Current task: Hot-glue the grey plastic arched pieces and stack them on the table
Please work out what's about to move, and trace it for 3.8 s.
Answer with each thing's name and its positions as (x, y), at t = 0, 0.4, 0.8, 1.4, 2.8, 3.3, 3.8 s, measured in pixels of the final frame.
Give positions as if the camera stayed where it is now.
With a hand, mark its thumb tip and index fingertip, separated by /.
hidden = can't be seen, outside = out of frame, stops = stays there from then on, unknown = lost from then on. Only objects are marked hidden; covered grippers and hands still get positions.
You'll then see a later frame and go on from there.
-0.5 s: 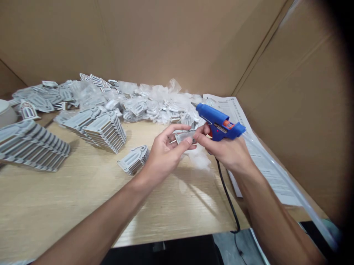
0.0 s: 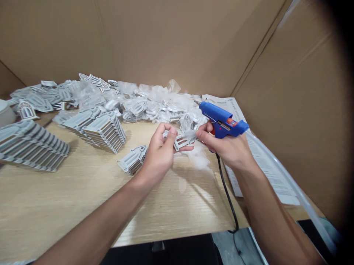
blue hot glue gun: (222, 121) (216, 124) (222, 121) (218, 122) hidden (217, 125) (213, 138)
grey arched piece: (184, 141) (185, 141) (189, 142) (186, 140) hidden (187, 141) (170, 127)
left hand: (181, 123)/(176, 134) (174, 126)/(173, 133) (186, 130)/(185, 140) (176, 125)/(174, 134) (177, 128)/(176, 146) (199, 147)/(196, 143) (181, 131)/(173, 120)

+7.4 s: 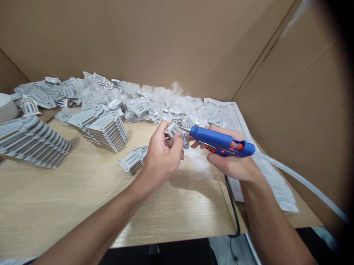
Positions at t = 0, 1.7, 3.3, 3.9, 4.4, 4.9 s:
blue hot glue gun: (222, 141) (215, 145) (232, 137) (224, 128) (227, 125) (227, 127)
grey arched piece: (178, 135) (175, 131) (181, 136) (185, 131) (189, 140) (130, 151)
left hand: (185, 133)/(177, 135) (186, 135)/(175, 135) (189, 138)/(178, 138) (193, 130)/(182, 132) (183, 147)/(186, 137) (134, 159)/(129, 145)
right hand: (210, 158)/(191, 138) (205, 156)/(198, 155) (204, 155)/(209, 147) (197, 136)/(209, 137) (199, 130)/(213, 131) (201, 130)/(208, 133)

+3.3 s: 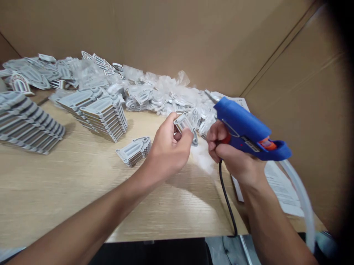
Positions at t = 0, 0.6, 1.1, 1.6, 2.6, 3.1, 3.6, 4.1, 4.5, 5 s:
blue hot glue gun: (248, 131) (240, 120) (244, 116) (245, 118) (245, 119) (243, 119) (241, 120) (233, 121) (197, 134) (238, 114)
grey arched piece: (186, 128) (191, 123) (195, 133) (130, 141) (131, 146) stops
grey arched piece: hidden hidden hidden (178, 128) (178, 128) (178, 128) (178, 128) (178, 128) (178, 128) (184, 123)
small clear plastic bag: hidden hidden hidden (178, 129) (178, 129) (178, 129) (178, 129) (178, 129) (178, 129) (178, 117)
left hand: (196, 130)/(184, 129) (202, 121)/(189, 123) (189, 140)/(193, 129) (134, 149)/(128, 133) (136, 152)/(131, 143) (135, 156)/(127, 142) unknown
right hand: (211, 150)/(219, 141) (207, 128)/(219, 130) (210, 120)/(224, 124) (213, 120)/(219, 125) (211, 121)/(222, 128) (210, 122)/(221, 127) (210, 125)/(218, 126) (205, 127)/(212, 128) (188, 148)/(193, 139) (216, 124)/(224, 126)

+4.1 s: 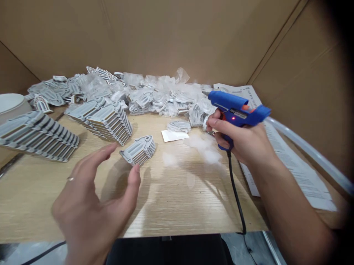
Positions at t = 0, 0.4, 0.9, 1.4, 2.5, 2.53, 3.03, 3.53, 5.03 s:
blue hot glue gun: (236, 111) (200, 130) (242, 104) (232, 102) (240, 101) (240, 101) (243, 100) (242, 101) (247, 102)
grey arched piece: (179, 126) (179, 126) (184, 120) (189, 116) (185, 117) (186, 118) (191, 127) (191, 127) (213, 111)
small clear plastic bag: (179, 127) (179, 127) (179, 115) (189, 114) (187, 111) (188, 111) (198, 101) hidden hidden
left hand: (137, 171)/(119, 151) (174, 158)/(179, 154) (177, 127)/(181, 122) (180, 117)/(181, 120) (176, 107)/(179, 111) (176, 106)/(179, 111) (176, 88)/(180, 95) outside (214, 127)/(214, 116)
right hand: (206, 122)/(214, 122) (193, 145)/(197, 135) (219, 117)/(228, 118) (213, 113)/(220, 113) (219, 113)/(227, 113) (219, 113)/(227, 113) (220, 112)/(229, 112) (221, 113)/(228, 113) (216, 107)/(219, 109)

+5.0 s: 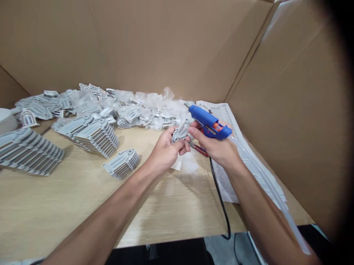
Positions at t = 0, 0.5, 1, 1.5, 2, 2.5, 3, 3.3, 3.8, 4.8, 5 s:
blue hot glue gun: (209, 124) (208, 123) (217, 134) (209, 141) (209, 141) (210, 141) (209, 140) (203, 142) (211, 137) (226, 128) (225, 130)
grey arched piece: (181, 131) (180, 131) (164, 123) (167, 124) (167, 124) (168, 124) (167, 124) (166, 124) (174, 129) (170, 123) (167, 123)
left hand: (188, 142)/(187, 133) (187, 133)/(185, 135) (177, 125)/(175, 127) (182, 131)/(177, 131) (179, 132)/(176, 132) (179, 133)/(177, 132) (182, 134)/(177, 130) (183, 132)/(177, 132) (188, 133)/(184, 134) (176, 125)/(170, 133) (174, 123)/(167, 133)
right hand: (187, 127)/(191, 127) (185, 128)/(194, 125) (196, 147)/(187, 129) (196, 151)/(189, 151) (194, 149)/(188, 151) (193, 149)/(188, 150) (193, 148)/(189, 151) (187, 148)/(185, 150) unknown

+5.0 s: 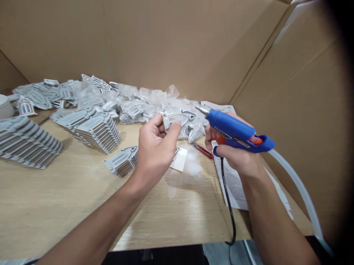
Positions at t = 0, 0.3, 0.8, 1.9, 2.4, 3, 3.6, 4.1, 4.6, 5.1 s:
blue hot glue gun: (237, 132) (234, 134) (227, 141) hidden (227, 140) (226, 141) (222, 137) (236, 123) (236, 124) (228, 129)
grey arched piece: (121, 158) (121, 158) (121, 158) (121, 158) (121, 158) (121, 158) (121, 158) (121, 158) (121, 158) (125, 148)
grey arched piece: (179, 120) (179, 122) (184, 123) (185, 123) (185, 123) (184, 124) (184, 124) (189, 126) (193, 136) hidden
left hand: (183, 121)/(175, 131) (183, 120)/(175, 131) (191, 127)/(184, 132) (188, 128)/(186, 134) (189, 128)/(187, 132) (188, 130)/(188, 129) (187, 131)/(185, 134) (198, 126)/(191, 132) (191, 145)/(197, 129) (134, 158)/(128, 144)
right hand: (210, 148)/(216, 137) (209, 149)/(216, 141) (203, 152)/(212, 150) unknown

